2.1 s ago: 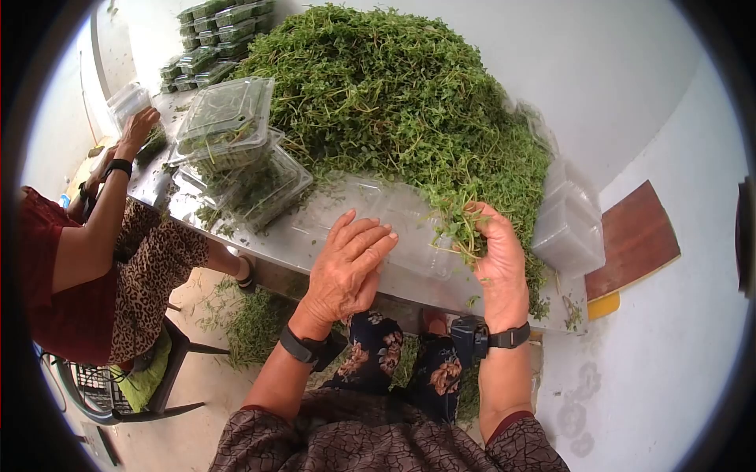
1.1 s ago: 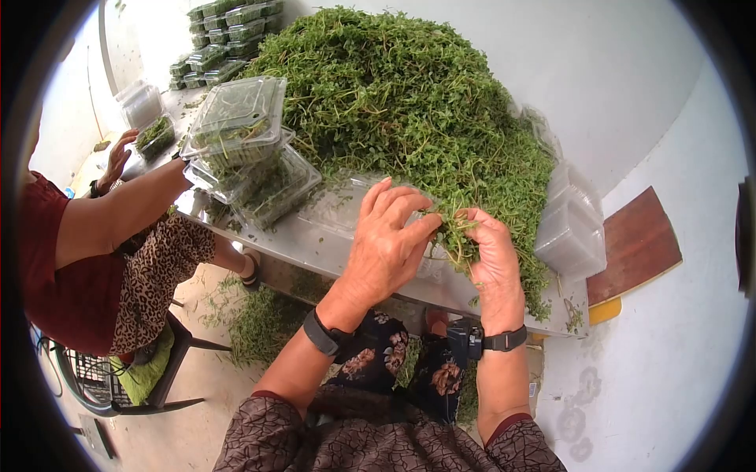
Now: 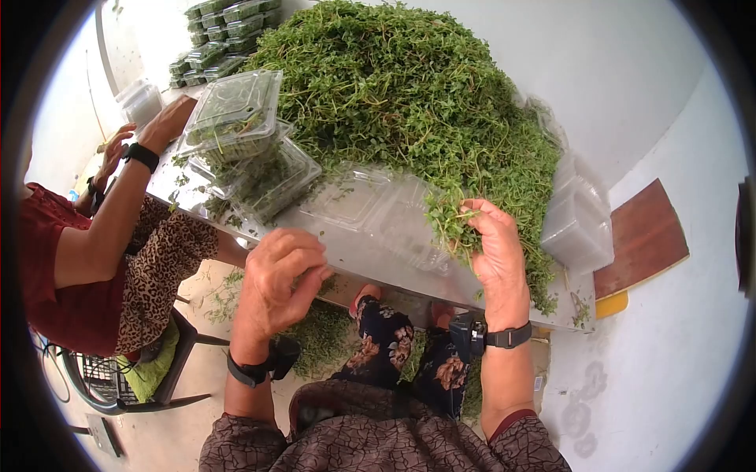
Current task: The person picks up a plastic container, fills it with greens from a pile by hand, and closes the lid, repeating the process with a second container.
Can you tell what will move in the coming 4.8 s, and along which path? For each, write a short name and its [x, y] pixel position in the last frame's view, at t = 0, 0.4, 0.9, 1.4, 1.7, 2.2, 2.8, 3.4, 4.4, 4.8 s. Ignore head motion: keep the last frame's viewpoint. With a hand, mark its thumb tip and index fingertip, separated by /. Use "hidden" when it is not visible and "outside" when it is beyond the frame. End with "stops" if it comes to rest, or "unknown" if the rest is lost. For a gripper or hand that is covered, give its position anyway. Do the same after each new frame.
bunch of leafy greens: [452, 224] [440, 222] [438, 225] [430, 225] [425, 225] [425, 224] [424, 222] [424, 229] stops
left hand: [318, 274]/[325, 262] [380, 251]/[401, 228] [389, 258]/[410, 248] [391, 257]/[410, 240] [391, 259]/[411, 241] [396, 261]/[416, 244] [393, 263]/[414, 246] [392, 263]/[412, 235] [399, 270]/[410, 240] [400, 270]/[409, 239]
right hand: [467, 214]/[459, 205] [461, 208]/[455, 203] [473, 225]/[468, 193] [464, 228]/[456, 205] [448, 242]/[435, 231] [452, 242]/[440, 235] [432, 249]/[432, 243] [487, 190]/[493, 172] [468, 165]/[480, 159] [458, 175]/[468, 169]

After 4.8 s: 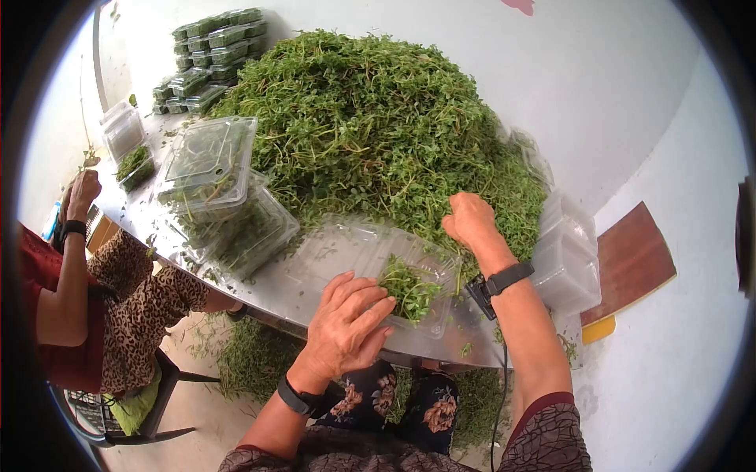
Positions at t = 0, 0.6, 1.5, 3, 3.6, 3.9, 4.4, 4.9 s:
clear plastic clamshell container: [373, 269] [373, 269] [374, 272] [397, 302] stops
handful of long-stemmed greens: [455, 221] [483, 230] [418, 282] [421, 297] [429, 320] [421, 309] [424, 310] [433, 310]
left hand: [384, 332]/[393, 304] [385, 330]/[392, 304] [373, 318]/[386, 306] [420, 346]/[402, 330] [406, 342]/[409, 327] [427, 345]/[413, 332] [427, 347]/[411, 338] [419, 329]/[413, 320]
right hand: [442, 223]/[452, 216] [497, 208]/[508, 223] [431, 342]/[433, 325] [430, 306]/[432, 301] [447, 317]/[441, 293] [428, 313]/[421, 296] [430, 300]/[424, 283] [436, 340]/[436, 318]

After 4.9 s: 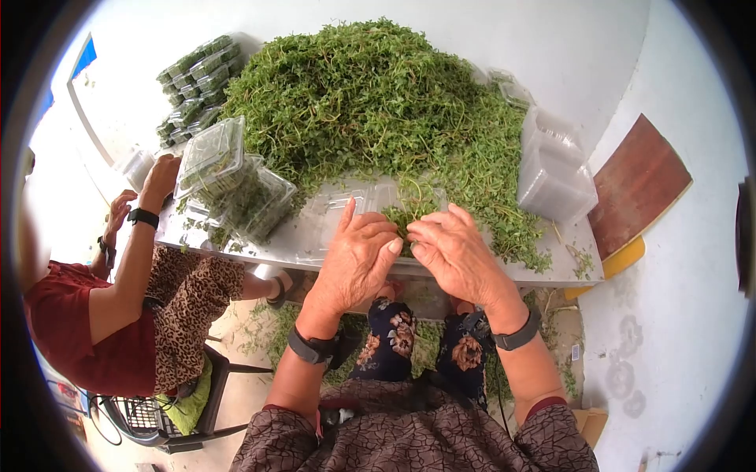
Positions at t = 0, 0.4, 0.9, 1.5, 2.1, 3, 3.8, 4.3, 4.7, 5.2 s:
left hand: [397, 242]/[396, 239] [401, 235]/[393, 236] [413, 268]/[408, 255] [419, 265]/[412, 257] [398, 259]/[399, 242] [409, 264]/[406, 250] [416, 272]/[414, 239] [432, 272]/[429, 242] [407, 257]/[411, 236] [392, 248]/[386, 221]
right hand: [413, 248]/[414, 232] [422, 241]/[426, 239] [427, 218]/[416, 208] [394, 224]/[391, 223] [464, 194]/[442, 191] [417, 218]/[418, 208] [467, 253]/[465, 241] [462, 261]/[465, 247] stops

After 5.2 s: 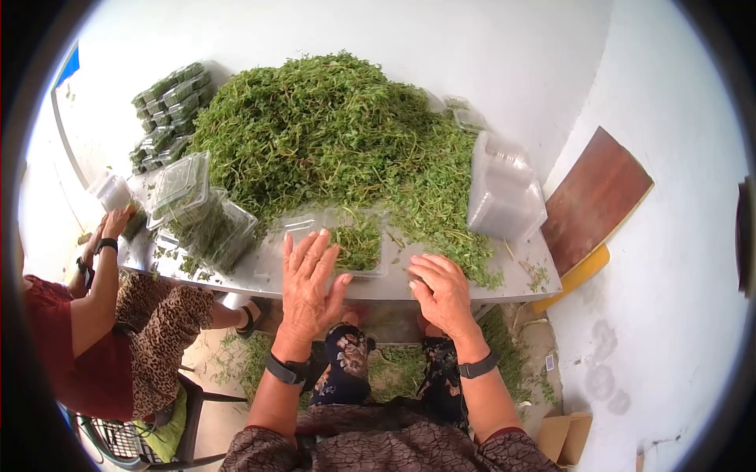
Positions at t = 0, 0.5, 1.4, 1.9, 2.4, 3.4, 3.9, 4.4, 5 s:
tangled clump of greens: hidden hidden hidden [386, 182] [410, 190] [392, 178] [407, 195] hidden hidden
loose handful of greens: hidden hidden hidden hidden hidden hidden [437, 218] [437, 216] [460, 200]
left hand: [345, 275]/[338, 249] [303, 258]/[301, 236] [292, 259]/[292, 235] [303, 258]/[295, 241] [301, 253]/[297, 239] [308, 258]/[299, 244] [303, 252]/[300, 243] stops
right hand: [415, 282]/[413, 270] [449, 246]/[451, 234] [357, 191]/[334, 164] [393, 182]/[386, 180] [429, 196]/[420, 191] [419, 180]/[416, 173] [431, 212]/[436, 197] [435, 217]/[442, 209] [460, 187]/[462, 179]

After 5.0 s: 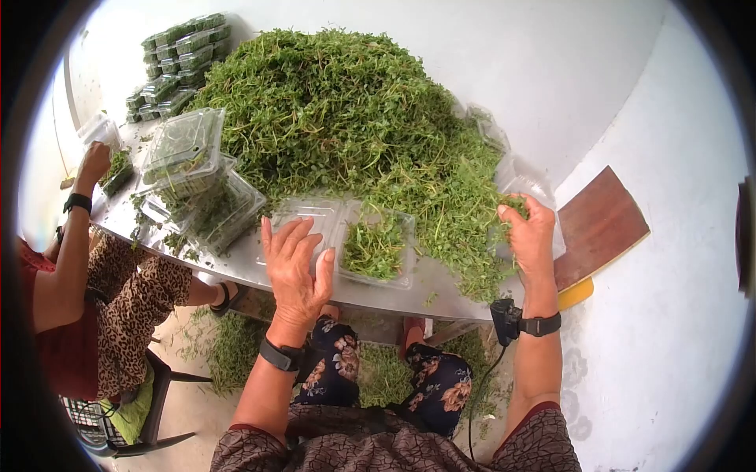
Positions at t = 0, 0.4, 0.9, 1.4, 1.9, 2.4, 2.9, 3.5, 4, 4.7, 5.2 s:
clear plastic clamshell container: [339, 238] [339, 238] [339, 238] [339, 238] [339, 238] [339, 238] [339, 238] [348, 246] [356, 241] [351, 239] [359, 240]
loose handful of greens: [494, 221] [507, 236] [502, 257] [421, 234] [392, 231] [378, 242] [376, 250] [383, 255] [380, 260] [375, 255] [381, 267]
left hand: [326, 249]/[319, 239] [327, 250]/[319, 234] [356, 273]/[352, 246] [360, 283]/[359, 262] [367, 289]/[361, 268] [375, 293]/[369, 263] [371, 303]/[371, 267] [355, 289]/[364, 280] [345, 276]/[353, 267] [372, 298]/[365, 281] [351, 302]/[359, 289]
right hand: [498, 209]/[499, 200] [510, 217]/[515, 208] [496, 234]/[500, 226] [435, 217]/[439, 206] [394, 226]/[405, 218] [374, 241]/[393, 227] [377, 287]/[399, 234] [410, 299]/[423, 251] [377, 329]/[375, 299] [407, 310]/[412, 288] [384, 321]/[384, 289]

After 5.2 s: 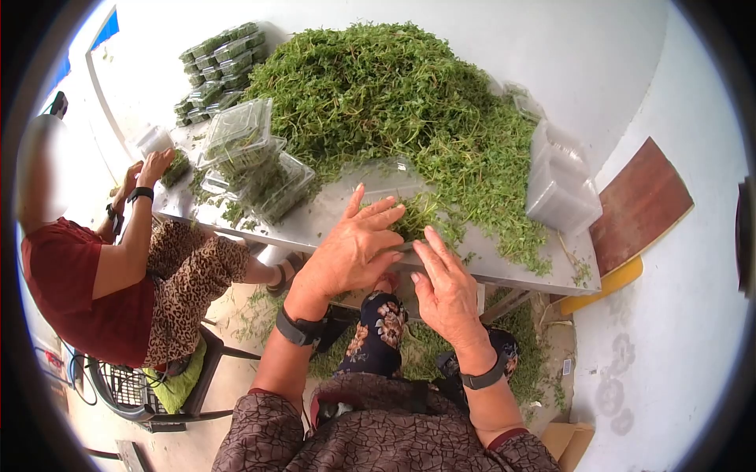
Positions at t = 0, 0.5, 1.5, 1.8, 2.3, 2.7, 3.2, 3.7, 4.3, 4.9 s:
loose handful of greens: [413, 218] [398, 220] [388, 225] stops
small green sprig: hidden hidden [519, 238] [512, 250] [466, 289] [423, 305] [432, 296] [407, 305] [410, 305] [433, 309]
left hand: [389, 256]/[397, 244] [409, 259]/[413, 220] [401, 259]/[412, 233] [411, 254]/[418, 209] [421, 304]/[429, 287] [406, 315]/[399, 309] [414, 302]/[413, 304] [402, 266]/[411, 274] [381, 264]/[397, 270] [418, 327]/[425, 306]
right hand: [420, 276]/[419, 242] [453, 255]/[465, 223] [512, 233]/[509, 224] [505, 244]/[497, 239] [460, 288]/[455, 280] [431, 311]/[421, 297] [433, 299]/[422, 296] [396, 327]/[393, 313] [420, 308]/[412, 314] [446, 293]/[431, 299]

